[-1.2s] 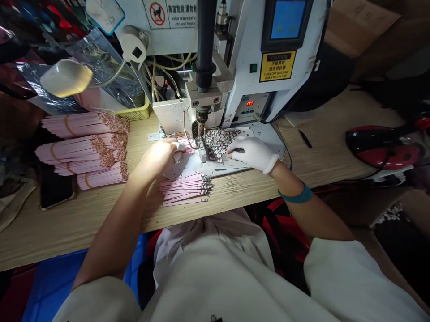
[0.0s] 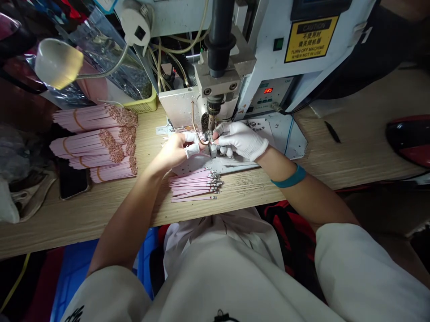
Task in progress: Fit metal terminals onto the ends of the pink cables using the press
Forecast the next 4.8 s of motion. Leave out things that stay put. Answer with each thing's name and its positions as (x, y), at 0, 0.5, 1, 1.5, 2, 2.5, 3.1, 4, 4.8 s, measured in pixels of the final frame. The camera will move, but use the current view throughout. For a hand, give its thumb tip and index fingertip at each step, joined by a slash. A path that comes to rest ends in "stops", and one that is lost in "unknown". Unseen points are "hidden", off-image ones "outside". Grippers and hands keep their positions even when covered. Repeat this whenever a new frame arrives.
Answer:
pink cable: (198, 143) (198, 143) (199, 143) (206, 141) (200, 183) (200, 183) (200, 183) (200, 183) hidden
pink cable: hidden hidden hidden hidden hidden (202, 156) (199, 143) (199, 143) (203, 171)
left hand: (206, 148)/(201, 151) (206, 150)/(201, 154) (201, 149)/(197, 152) (202, 142)/(194, 152) (194, 158)/(196, 161) (200, 159)/(202, 161) (205, 149)/(203, 151) (203, 147)/(201, 149) (190, 175)/(199, 178)
right hand: (215, 142)/(216, 137) (213, 142)/(215, 136) (215, 142)/(217, 135) (228, 137)/(232, 128) (224, 153)/(221, 153) (220, 139)/(219, 139) (213, 141)/(215, 135) (214, 142)/(217, 133) (230, 145)/(225, 146)

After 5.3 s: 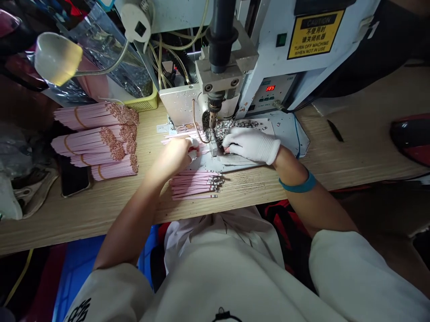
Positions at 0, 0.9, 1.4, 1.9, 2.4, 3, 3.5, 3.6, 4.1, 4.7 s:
left hand: (192, 156)/(195, 157) (210, 144)/(206, 147) (209, 147)/(205, 147) (211, 147)/(206, 147) (209, 146)/(205, 147) (208, 146)/(205, 146) (198, 154)/(198, 155) (199, 154)/(197, 156) (205, 151)/(197, 155) (210, 148)/(204, 151)
right hand: (226, 149)/(226, 151) (215, 141)/(221, 137) (216, 140)/(218, 135) (216, 140)/(217, 134) (215, 141)/(218, 134) (215, 140)/(218, 133) (229, 143)/(223, 145) (231, 141)/(224, 142) (226, 143)/(220, 143) (224, 129)/(227, 130)

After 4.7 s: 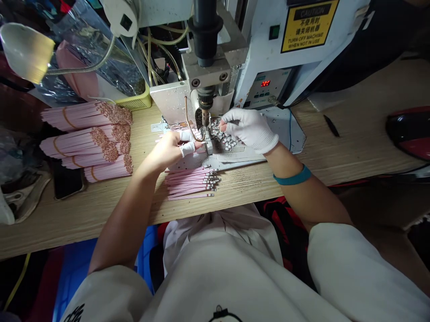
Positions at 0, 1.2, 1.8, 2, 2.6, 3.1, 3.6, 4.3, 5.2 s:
pink cable: (196, 144) (195, 140) (195, 139) (196, 139) (196, 158) (193, 161) hidden hidden hidden
pink cable: hidden hidden hidden hidden hidden hidden (194, 150) (192, 141) (194, 139)
left hand: (204, 146)/(199, 150) (204, 146)/(200, 146) (204, 144)/(197, 146) (203, 145)/(199, 146) (197, 163)/(198, 161) (195, 159)/(198, 160) (194, 154)/(195, 155) (202, 145)/(197, 148) (200, 145)/(197, 144)
right hand: (218, 127)/(221, 128) (212, 138)/(211, 133) (210, 140)/(213, 131) (211, 138)/(214, 130) (224, 140)/(222, 140) (220, 134)/(221, 134) (217, 132)/(222, 132) (209, 138)/(210, 133) (209, 138)/(211, 132)

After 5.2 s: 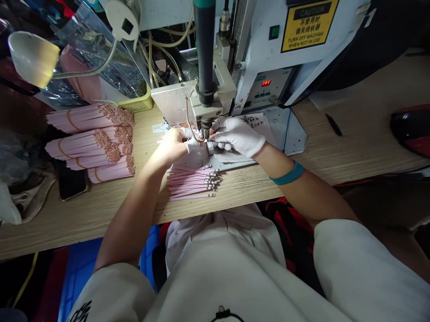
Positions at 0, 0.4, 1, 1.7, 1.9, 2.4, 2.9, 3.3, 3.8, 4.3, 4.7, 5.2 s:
left hand: (201, 145)/(198, 144) (202, 144)/(199, 145) (192, 155)/(197, 155) (197, 147)/(196, 148) (202, 145)/(198, 148) (205, 145)/(200, 147) (207, 145)/(203, 144) (203, 146)/(198, 147) (203, 145)/(198, 146) (196, 150)/(193, 150) (194, 146)/(193, 148) (205, 146)/(202, 147)

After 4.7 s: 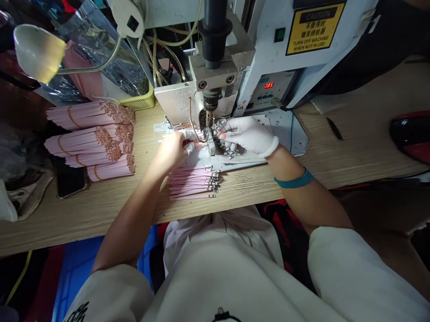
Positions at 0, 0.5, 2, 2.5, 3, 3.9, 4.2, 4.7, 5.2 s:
pink cable: (193, 142) (196, 141) (198, 138) (191, 166) hidden hidden hidden hidden hidden
pink cable: hidden hidden hidden hidden (198, 145) (196, 140) (197, 140) (197, 140) (192, 163)
left hand: (195, 146)/(194, 148) (207, 146)/(203, 148) (204, 147)/(202, 147) (192, 150)/(194, 152) (200, 148)/(197, 149) (201, 145)/(200, 146) (201, 146)/(200, 147) (200, 146)/(200, 145) (193, 155)/(193, 155)
right hand: (219, 137)/(220, 136) (212, 139)/(213, 133) (218, 132)/(219, 129) (224, 143)/(218, 144) (219, 136)/(218, 137) (212, 140)/(214, 133) (211, 140)/(215, 133) (213, 140)/(215, 132) (230, 134)/(226, 132)

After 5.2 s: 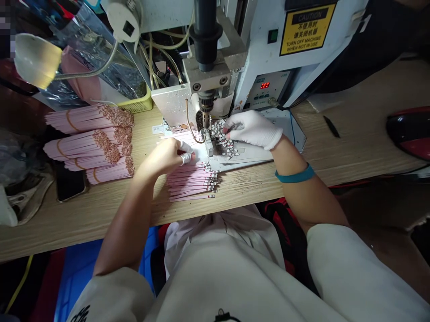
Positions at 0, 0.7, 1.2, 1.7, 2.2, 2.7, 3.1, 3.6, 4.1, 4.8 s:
pink cable: hidden (190, 141) (193, 140) (194, 142) (196, 142) (196, 142) (195, 142) (208, 145) (206, 158) (194, 172)
small metal terminal: hidden (223, 137) (215, 134) (209, 139) (210, 138) (210, 140) (209, 139) (228, 140) (232, 154) hidden
left hand: (191, 155)/(192, 156) (193, 143)/(193, 146) (197, 142)/(195, 147) (203, 146)/(200, 149) (202, 147)/(199, 150) (202, 147)/(199, 148) (201, 150)/(196, 151) (186, 159)/(186, 160) (180, 153)/(179, 153) (177, 151)/(177, 151)
right hand: (228, 134)/(224, 132) (225, 137)/(224, 136) (217, 135)/(217, 134) (209, 140)/(210, 133) (209, 139)/(211, 133) (209, 141)/(213, 132) (210, 140)/(213, 132) (231, 140)/(236, 131) (234, 153)/(238, 147) (219, 143)/(218, 146)

